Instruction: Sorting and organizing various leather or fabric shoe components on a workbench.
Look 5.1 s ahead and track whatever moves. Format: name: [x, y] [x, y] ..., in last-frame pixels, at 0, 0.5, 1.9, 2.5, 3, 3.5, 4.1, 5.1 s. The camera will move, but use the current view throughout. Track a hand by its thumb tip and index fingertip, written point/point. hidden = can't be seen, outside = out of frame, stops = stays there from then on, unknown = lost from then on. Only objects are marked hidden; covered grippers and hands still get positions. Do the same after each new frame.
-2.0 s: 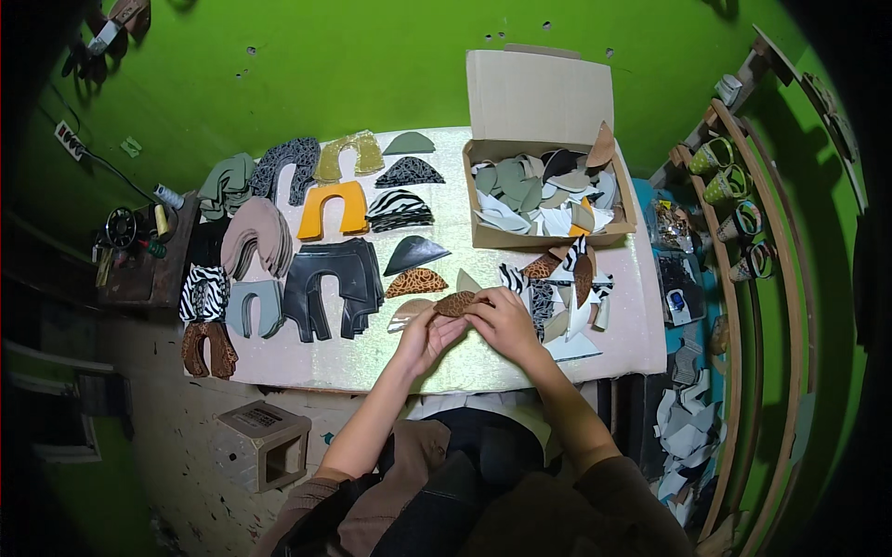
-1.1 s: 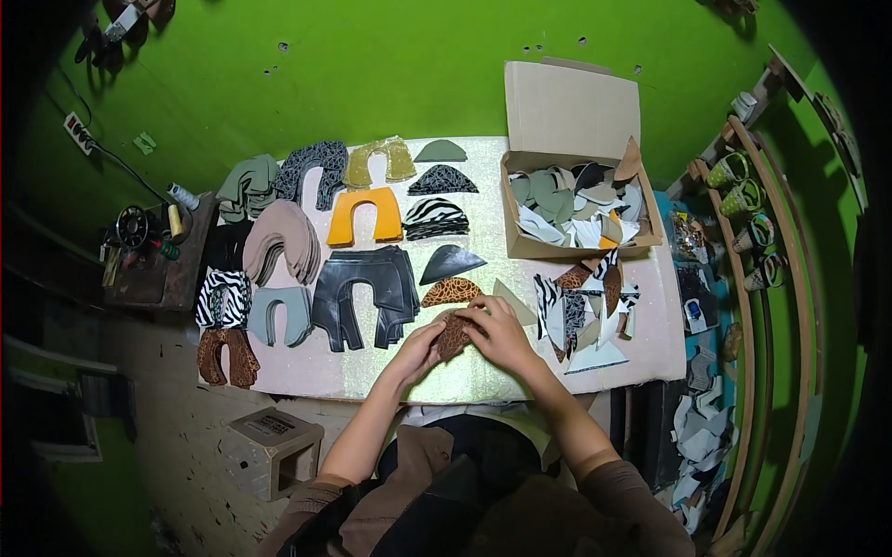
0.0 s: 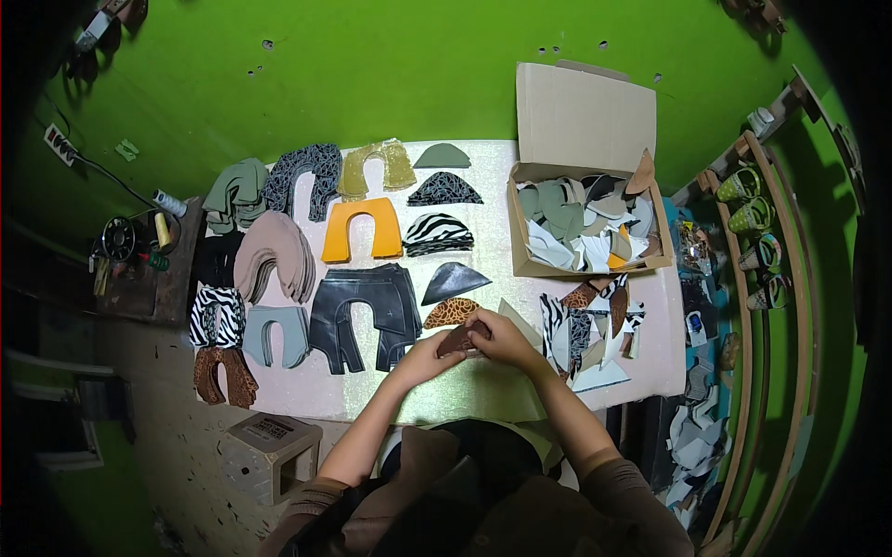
leopard-print half-moon pieces: [461, 338] [456, 310] stops
left hand: [461, 354]/[460, 337] [445, 330]/[442, 297] [443, 322]/[443, 296] [430, 288]/[437, 273] [440, 319]/[443, 291] [439, 313]/[444, 288] [456, 358]/[454, 320] [441, 360]/[442, 330]
right hand: [471, 336]/[469, 328] [466, 310]/[461, 294] [471, 325]/[461, 295] [479, 290]/[475, 272] [475, 327]/[466, 296] [470, 317]/[464, 292] [472, 360]/[464, 327] [465, 356]/[462, 330]

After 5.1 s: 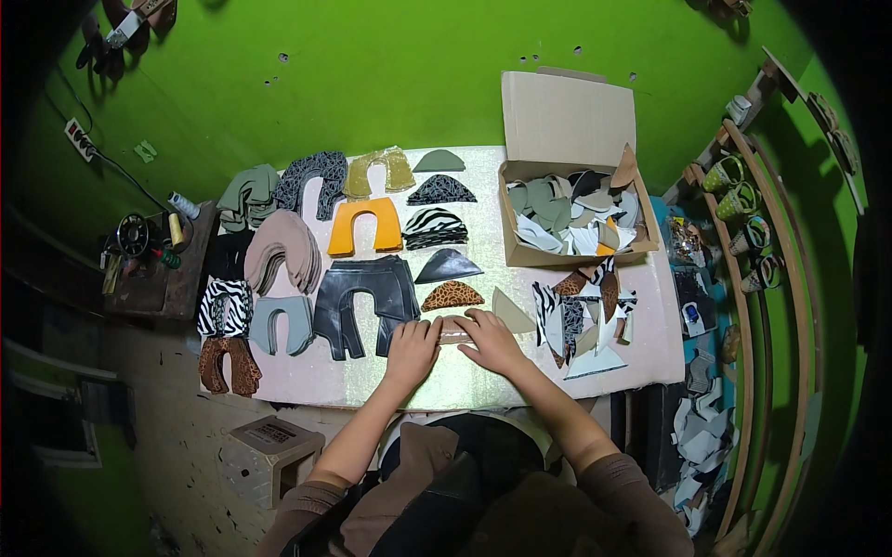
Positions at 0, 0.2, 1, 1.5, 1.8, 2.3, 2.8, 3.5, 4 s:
zebra-print half-moon pieces: [545, 309] [545, 309] [547, 314] [533, 312] [534, 309] [550, 315] [516, 332] [459, 334] [444, 325]
left hand: [440, 350]/[440, 319] [459, 359]/[455, 323] [537, 332]/[535, 307] [540, 329]/[517, 306] [545, 326]/[518, 302] [551, 327]/[547, 321] [522, 344]/[506, 317] [450, 354]/[439, 318] [442, 342]/[438, 320]
right hand: [463, 345]/[460, 319] [477, 346]/[476, 323] [560, 334]/[565, 308] [541, 327]/[548, 306] [550, 317]/[548, 302] [561, 331]/[561, 298] [535, 347]/[524, 318] [480, 346]/[474, 312] [455, 340]/[455, 306]

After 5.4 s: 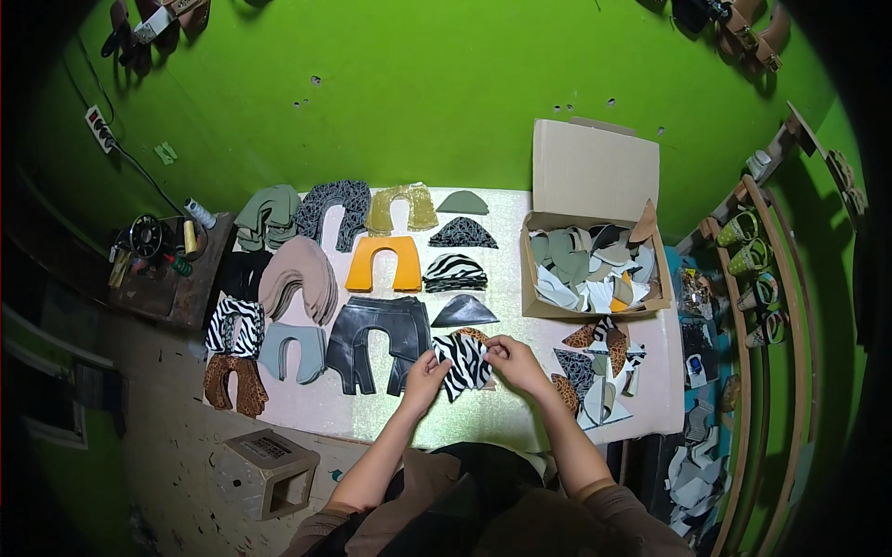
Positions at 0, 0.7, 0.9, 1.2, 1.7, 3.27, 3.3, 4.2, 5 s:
zebra-print half-moon pieces: [461, 362] [465, 359] [461, 358] [456, 347] [448, 295] [455, 269] stops
left hand: [448, 361]/[450, 354] [450, 361]/[455, 356] [451, 356]/[456, 352] [448, 346]/[454, 339] [437, 315]/[426, 288] [465, 353]/[462, 319] [466, 356]/[464, 325] [530, 391]/[534, 369] [519, 375]/[515, 352]
right hand: [484, 357]/[485, 346] [479, 349]/[481, 338] [472, 349]/[471, 335] [464, 341]/[464, 324] [460, 314]/[457, 279] [477, 351]/[473, 329] [480, 355]/[476, 334] [558, 390]/[558, 379] [549, 383]/[541, 370]

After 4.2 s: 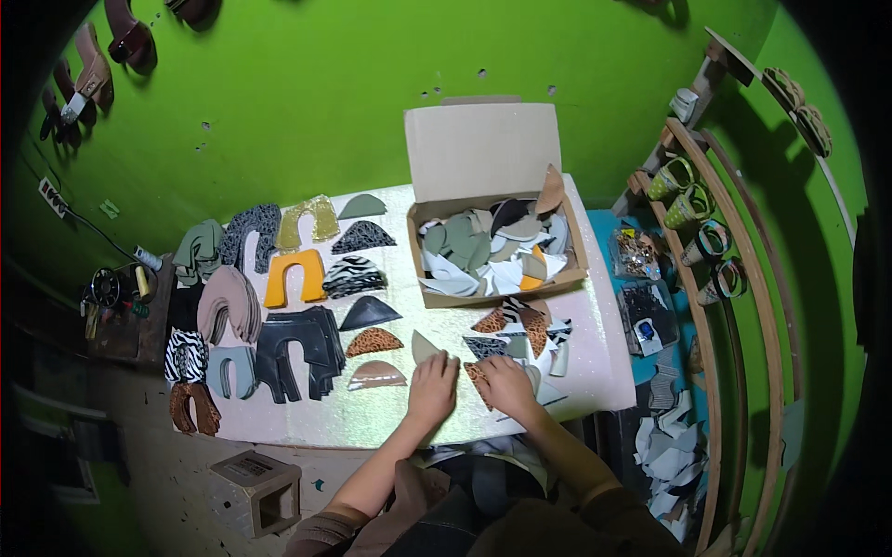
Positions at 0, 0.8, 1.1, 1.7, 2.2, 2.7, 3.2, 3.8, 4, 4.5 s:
green half-moon piece with beige back: [422, 345] [423, 347] [431, 351] [430, 363] [469, 361] [488, 357] [502, 363] [516, 357] [491, 348] [475, 359]
green half-moon piece with beige back: hidden hidden hidden [518, 347] [519, 342] [520, 337] [504, 352] [505, 350] [482, 346] [469, 357]
left hand: [451, 382]/[451, 359] [441, 366]/[432, 344] [434, 380]/[422, 350] [423, 361]/[427, 354] [444, 359]/[453, 353] [454, 358]/[464, 349] [478, 360]/[492, 351] [483, 353]/[494, 346] [468, 361]/[464, 345] [453, 367]/[452, 357]
right hand: [480, 378]/[478, 367] [469, 372]/[459, 359] [441, 364]/[436, 338] [452, 371]/[442, 364] [516, 348]/[515, 341] [526, 328]/[516, 326] [527, 353]/[515, 347] [530, 346]/[519, 342] [529, 335]/[517, 328] [504, 366]/[503, 356]

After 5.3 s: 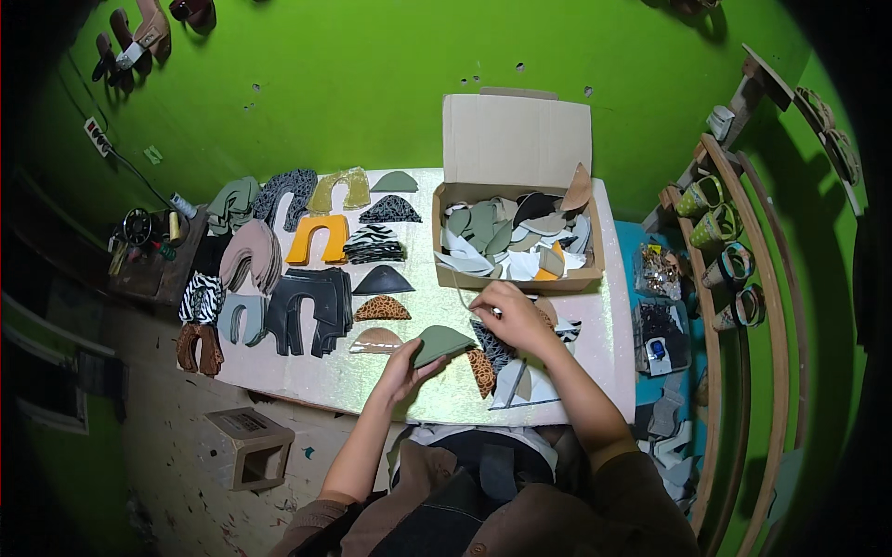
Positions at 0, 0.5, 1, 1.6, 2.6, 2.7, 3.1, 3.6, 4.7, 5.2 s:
green half-moon piece with beige back: [443, 344] [403, 350] [394, 336] [385, 253] [395, 183] stops
green half-moon piece with beige back: [443, 343] [404, 349] [394, 335] [385, 252] [395, 183] stops
green half-moon piece with beige back: [463, 297] [405, 342] [391, 333] [382, 248] [395, 182] stops
leopard-print half-moon piece: [481, 372] [481, 372] [481, 372] [481, 372] [481, 372] [481, 372] [481, 372] [481, 372] [470, 357] [433, 348]
leopard-print half-moon piece: hidden hidden hidden hidden hidden hidden hidden hidden [499, 320] [448, 332]
left hand: [419, 340]/[432, 339] [388, 336]/[410, 345] [379, 335]/[391, 336] [367, 267]/[369, 250] [379, 186]/[380, 177] [382, 186]/[382, 177] [399, 250]/[402, 239] [452, 327]/[454, 315] [439, 343]/[436, 343] [425, 336]/[428, 332]
right hand: [480, 318]/[478, 311] [430, 358]/[422, 349] [422, 351]/[411, 338] [397, 259]/[401, 246] [411, 199]/[412, 180] [406, 201]/[405, 179] [412, 261]/[404, 245] [490, 326]/[481, 312] [512, 321]/[516, 315] [454, 332]/[456, 319]

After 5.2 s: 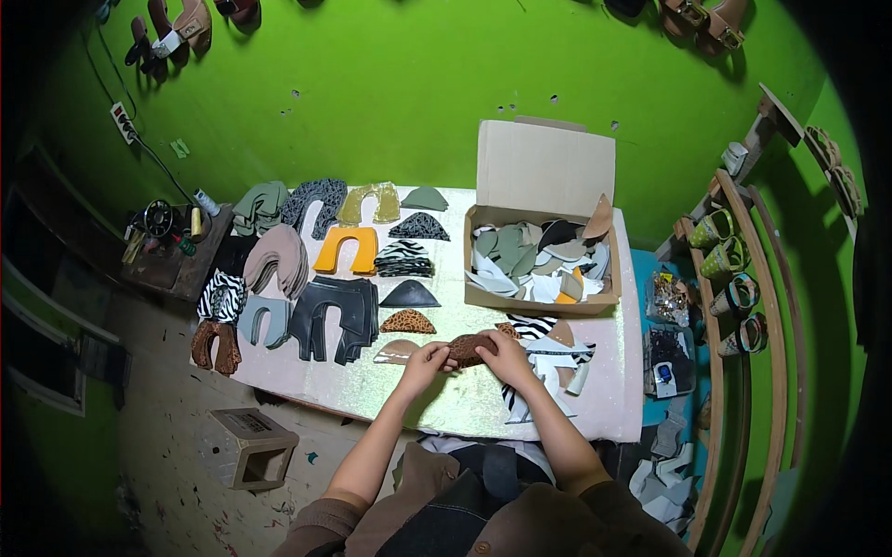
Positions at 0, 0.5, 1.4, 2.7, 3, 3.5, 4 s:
leopard-print half-moon piece: [470, 361] [423, 340] stops
leopard-print half-moon piece: [471, 348] [439, 355] [432, 343] [419, 350] [420, 349] [419, 352] [420, 333]
black half-moon leather piece: hidden hidden [457, 337] [422, 338] [424, 338] [424, 342] [457, 335]
left hand: [449, 350]/[451, 347] [426, 350]/[433, 347] [415, 347]/[421, 344] [417, 343]/[425, 339] [420, 345]/[427, 342] [421, 346]/[427, 345] [401, 331]/[404, 329]
right hand: [477, 348]/[479, 336] [431, 361]/[443, 347] [467, 341]/[470, 335] [423, 353]/[426, 342] [420, 355]/[429, 344] [422, 355]/[424, 351] [475, 336]/[462, 343]

